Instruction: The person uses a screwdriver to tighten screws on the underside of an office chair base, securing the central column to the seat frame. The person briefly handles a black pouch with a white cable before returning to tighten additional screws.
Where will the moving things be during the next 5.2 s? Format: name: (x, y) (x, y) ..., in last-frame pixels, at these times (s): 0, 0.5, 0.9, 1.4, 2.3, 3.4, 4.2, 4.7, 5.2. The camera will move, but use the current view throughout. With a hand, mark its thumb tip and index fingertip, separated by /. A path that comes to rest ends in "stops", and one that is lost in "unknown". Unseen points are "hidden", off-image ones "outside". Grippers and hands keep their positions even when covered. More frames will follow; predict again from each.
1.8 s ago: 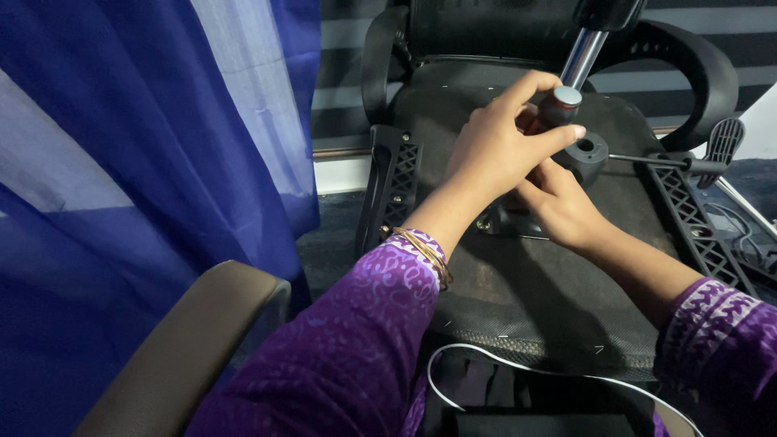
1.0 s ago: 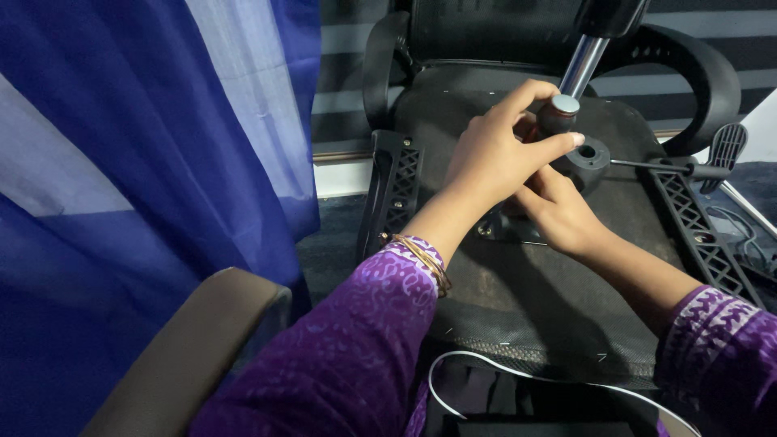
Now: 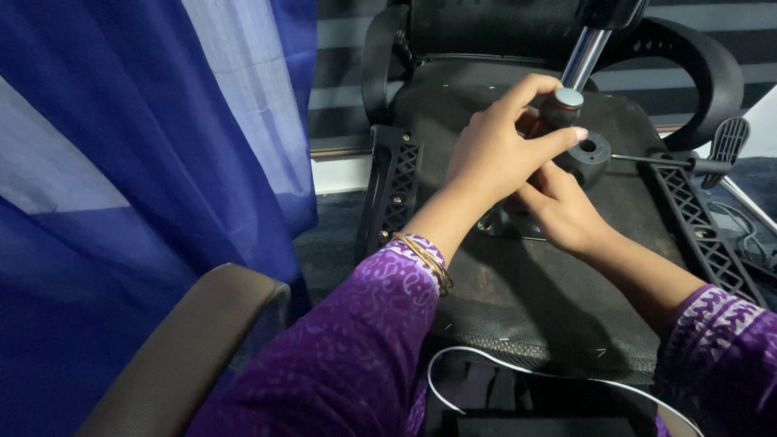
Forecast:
red and black screwdriver: (552, 118) (553, 118) (549, 116) (534, 119) (524, 118) (521, 118) (507, 199) (508, 204) (506, 130)
left hand: (581, 139)/(562, 93) (583, 136)/(562, 91) (575, 136)/(552, 87) (566, 138)/(540, 100) (567, 127)/(537, 102) (557, 127)/(534, 105) (524, 117)/(507, 130) (538, 120)/(531, 135) (539, 130)/(518, 133)
right hand: (510, 181)/(504, 176) (512, 181)/(505, 169) (509, 179)/(505, 170) (509, 183)/(503, 175) (515, 190)/(500, 171) (512, 186)/(499, 173) (511, 172)/(497, 163) stops

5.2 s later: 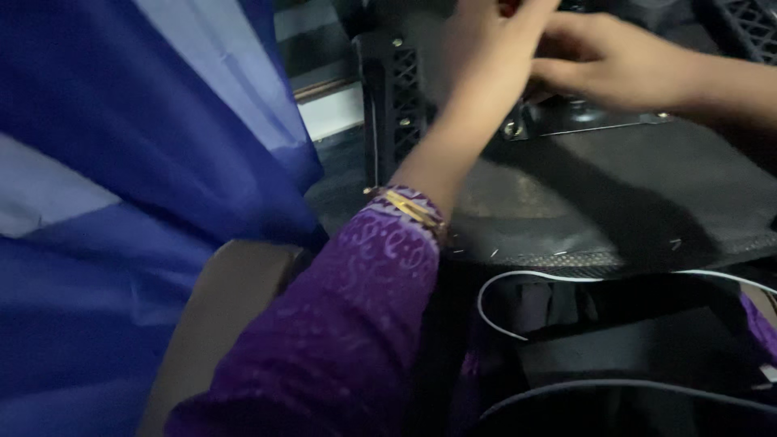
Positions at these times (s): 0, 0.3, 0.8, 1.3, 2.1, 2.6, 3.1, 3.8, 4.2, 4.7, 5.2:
red and black screwdriver: (507, 10) (503, 9) outside outside outside outside outside (574, 46) (572, 53) (569, 62) (566, 72)
left hand: outside/(523, 12) outside outside outside outside outside outside outside outside outside outside
right hand: (524, 71)/(504, 54) (521, 76)/(509, 61) (524, 62)/(507, 48) (527, 68)/(508, 49) (525, 68)/(507, 48) (527, 69)/(507, 46) (525, 60)/(528, 44) (527, 52)/(523, 36) (524, 55)/(523, 50) (521, 45)/(516, 42) (527, 29)/outside

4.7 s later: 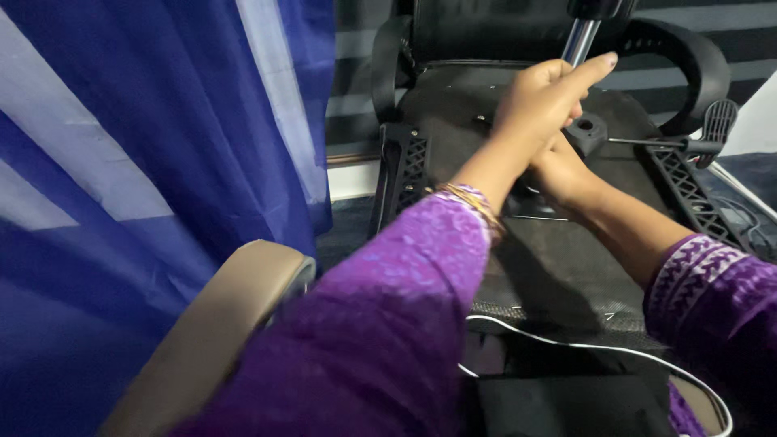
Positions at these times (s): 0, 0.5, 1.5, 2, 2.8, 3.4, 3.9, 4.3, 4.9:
red and black screwdriver: (539, 163) (537, 170) (537, 237) stops
flat black power bank: (573, 407) (573, 407) (573, 407) (630, 420) (579, 268) (575, 257) (651, 370) (653, 412) (570, 324)
white charging cable: (571, 345) (571, 345) (571, 345) (571, 345) (663, 358) (644, 362) outside (757, 391) (699, 375)
left hand: (615, 55)/(585, 96) (584, 35)/(566, 36) (604, 354)/(590, 330) outside/(581, 390) (585, 293)/(558, 225) (570, 293)/(550, 225) (653, 419)/(621, 328) outside/(608, 367) (602, 339)/(555, 271)
right hand: (507, 145)/(504, 143) (512, 135)/(504, 114) (594, 259)/(588, 255) (603, 258)/(599, 258) (635, 226)/(634, 264) (610, 263)/(606, 281) (662, 286)/(655, 306) (629, 290)/(630, 308) (625, 274)/(637, 295)

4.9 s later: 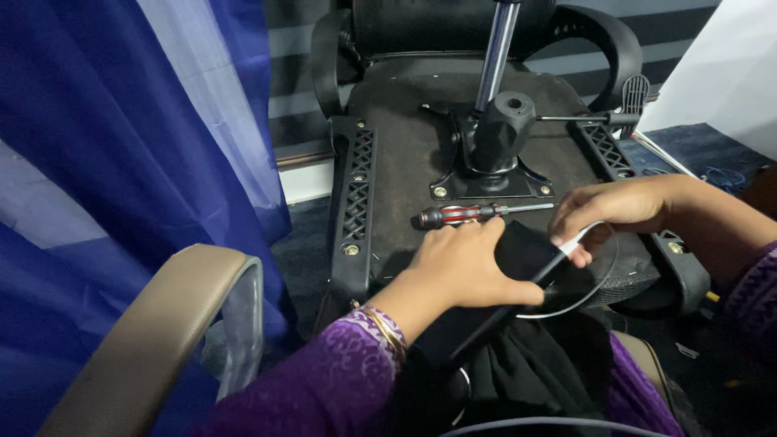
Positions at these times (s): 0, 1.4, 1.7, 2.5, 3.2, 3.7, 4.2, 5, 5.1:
flat black power bank: (492, 285) (565, 386) (528, 323) (476, 247) (485, 224) stops
white charging cable: (577, 305) (559, 319) (630, 282) (546, 309) (547, 314) (547, 311) stops
left hand: (536, 300)/(494, 244) (585, 428)/(538, 356) (565, 350)/(531, 271) (491, 277)/(477, 213) (498, 257)/(482, 188) (496, 256)/(480, 183) (493, 253)/(477, 175) (495, 255)/(479, 180) (495, 257)/(480, 181)
right hand: (557, 239)/(571, 258) (542, 256)/(546, 274) (540, 256)/(557, 270) (561, 221)/(578, 238) (542, 203)/(543, 222) (541, 205)/(545, 223) (542, 198)/(539, 213) (540, 213)/(546, 229) (537, 214)/(544, 230)

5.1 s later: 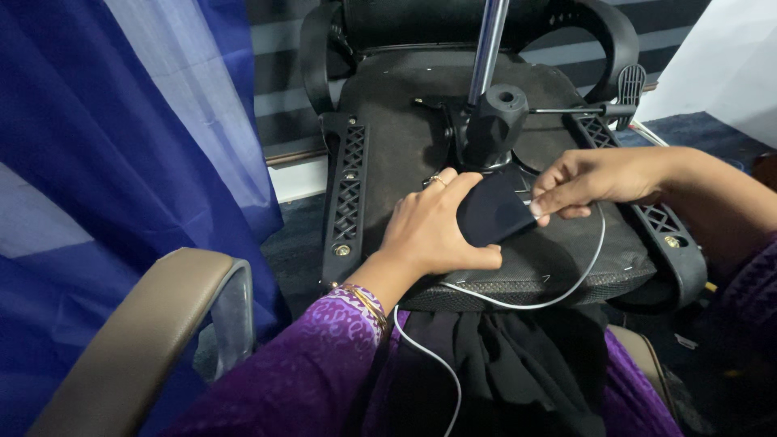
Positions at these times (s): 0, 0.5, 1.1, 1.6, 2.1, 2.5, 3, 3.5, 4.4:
red and black screwdriver: (473, 212) (473, 212) (473, 212) (473, 212) (468, 209) (463, 212) (462, 214) (456, 149) (462, 152)
flat black power bank: (482, 220) (482, 219) (494, 225) (561, 373) (528, 376) stops
white charging cable: (543, 306) (544, 304) (548, 302) (586, 321) (538, 311) stops
left hand: (494, 256)/(476, 177) (495, 254)/(477, 180) (516, 261)/(493, 185) (574, 417)/(556, 339) (459, 220)/(449, 190) (438, 224)/(434, 207) (438, 224)/(436, 207) (449, 118)/(449, 127) (460, 104)/(455, 110)
right hand: (536, 210)/(544, 226) (545, 206)/(547, 223) (560, 222)/(564, 233) (556, 194)/(546, 204) (506, 212)/(492, 196) (491, 221)/(481, 202) (489, 225)/(482, 204) (470, 174)/(462, 176) (492, 173)/(482, 172)

